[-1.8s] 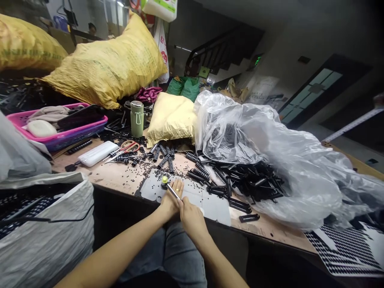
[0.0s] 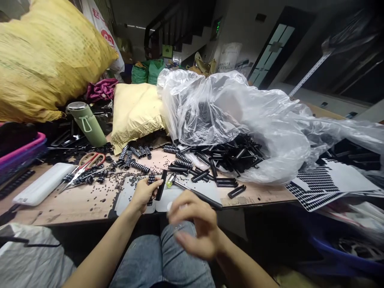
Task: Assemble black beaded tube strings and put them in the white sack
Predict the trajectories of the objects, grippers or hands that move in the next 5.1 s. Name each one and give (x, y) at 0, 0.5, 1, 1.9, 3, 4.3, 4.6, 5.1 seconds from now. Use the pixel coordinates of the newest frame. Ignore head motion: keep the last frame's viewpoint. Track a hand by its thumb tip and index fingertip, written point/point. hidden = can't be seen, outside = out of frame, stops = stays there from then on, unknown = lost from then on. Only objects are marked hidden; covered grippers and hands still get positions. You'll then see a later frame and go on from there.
small hammer with yellow-green tip: (195, 193) (195, 193) (195, 193) (195, 193) (189, 185) (189, 186) (189, 190) (195, 193)
black beaded tube: (151, 180) (149, 187) (148, 196) (153, 204) (164, 194) hidden hidden hidden
black plastic holder strip: (161, 185) (159, 191) (160, 194) (158, 203) (168, 193) hidden hidden hidden
black beaded tube: (139, 166) (139, 166) (139, 166) (139, 166) (139, 166) (139, 166) (141, 168) (145, 172)
left hand: (164, 180)/(160, 181) (162, 187)/(157, 187) (161, 190)/(157, 190) (158, 182)/(162, 185) (156, 199)/(167, 190) (81, 191)/(69, 179) (145, 163)/(139, 160) (153, 173)/(152, 171)

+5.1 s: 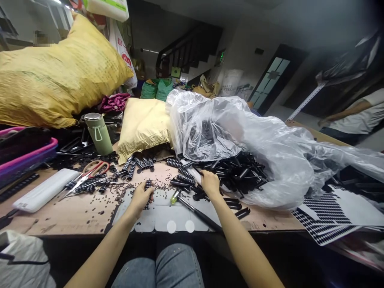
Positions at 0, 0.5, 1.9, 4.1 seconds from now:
small hammer with yellow-green tip: (197, 212) (197, 212) (197, 212) (195, 196)
black beaded tube: (148, 186) (155, 195) (155, 222) hidden
black plastic holder strip: (198, 170) (167, 201) (160, 217) hidden
left hand: (156, 187)/(155, 185) (167, 192)/(162, 194) (161, 196)/(166, 200) (155, 208)/(166, 200)
right hand: (201, 172)/(201, 173) (162, 223)/(170, 186) (157, 239)/(161, 195) (204, 200)/(205, 206)

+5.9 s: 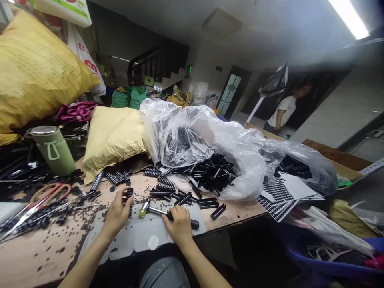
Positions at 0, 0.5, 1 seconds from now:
black beaded tube: (127, 194) (122, 205) (111, 220)
left hand: (131, 195)/(129, 186) (130, 204)/(126, 194) (115, 206)/(118, 203)
right hand: (166, 215)/(169, 214) (165, 216)/(169, 214) (187, 186)/(186, 185)

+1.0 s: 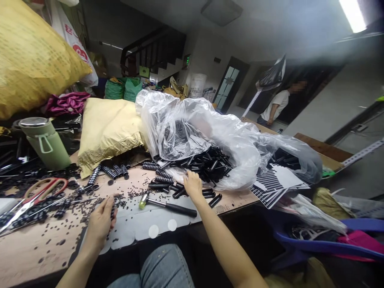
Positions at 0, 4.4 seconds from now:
black beaded tube: (112, 211) (146, 224)
left hand: (116, 198)/(119, 195) (131, 230)/(148, 219)
right hand: (185, 178)/(185, 177) (174, 233)/(174, 225)

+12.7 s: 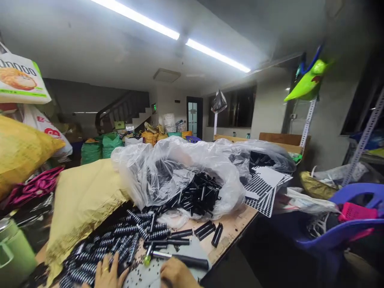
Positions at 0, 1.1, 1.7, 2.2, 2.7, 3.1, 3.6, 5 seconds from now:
small hammer with yellow-green tip: (178, 258) (178, 258) (178, 258) (178, 258) (178, 258) (178, 258) (178, 258) outside
black plastic holder strip: hidden (139, 287) (148, 280) (149, 283) (150, 286) outside outside outside
left hand: (126, 268)/(122, 252) (136, 272)/outside (112, 278)/(112, 267) outside (108, 274)/(120, 271) (118, 282)/(127, 281) (125, 277)/(131, 282) outside/(142, 282)
right hand: (161, 280)/(162, 278) (145, 273)/(141, 274) outside/(149, 259) unknown

